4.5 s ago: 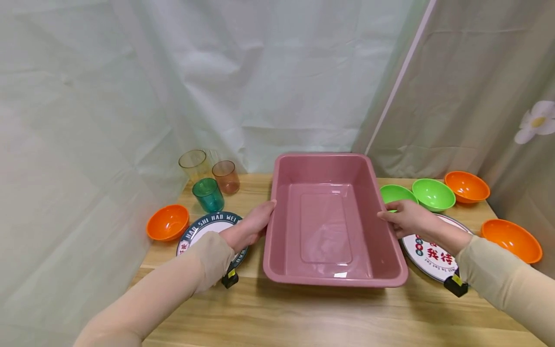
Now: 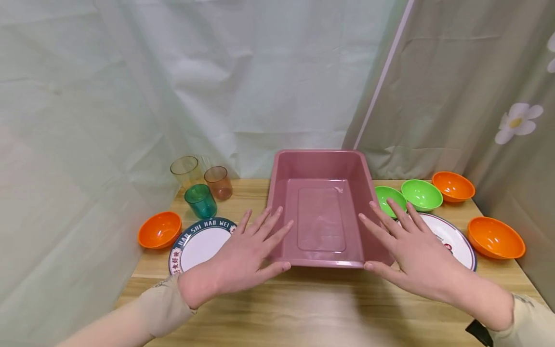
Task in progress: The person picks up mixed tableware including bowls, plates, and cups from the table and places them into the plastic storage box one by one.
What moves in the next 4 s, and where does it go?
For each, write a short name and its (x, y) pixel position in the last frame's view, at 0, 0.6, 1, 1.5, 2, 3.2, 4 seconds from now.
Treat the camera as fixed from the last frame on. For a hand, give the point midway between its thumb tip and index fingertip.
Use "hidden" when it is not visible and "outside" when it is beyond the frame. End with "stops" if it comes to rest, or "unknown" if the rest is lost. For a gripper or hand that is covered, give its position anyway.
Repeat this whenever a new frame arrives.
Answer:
left hand: (281, 243) (280, 259) (258, 251) (223, 246) (204, 241) (155, 271) (167, 269)
right hand: (354, 240) (342, 254) (321, 251) (269, 256) (239, 253) unknown

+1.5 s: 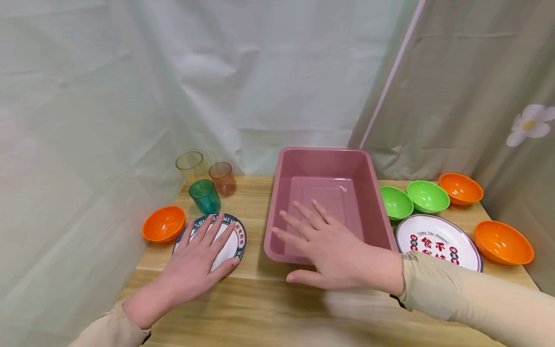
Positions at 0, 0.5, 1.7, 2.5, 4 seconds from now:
left hand: (226, 241) (207, 236) (158, 264) (170, 263) (168, 256)
right hand: (271, 253) (242, 250) unknown

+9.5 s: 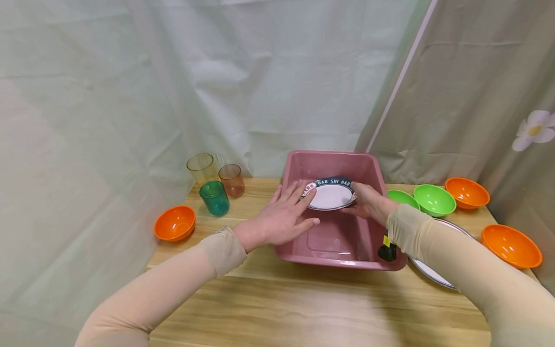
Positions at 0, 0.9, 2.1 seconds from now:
left hand: (308, 204) (309, 209) (308, 215)
right hand: (341, 187) (347, 190) (349, 197)

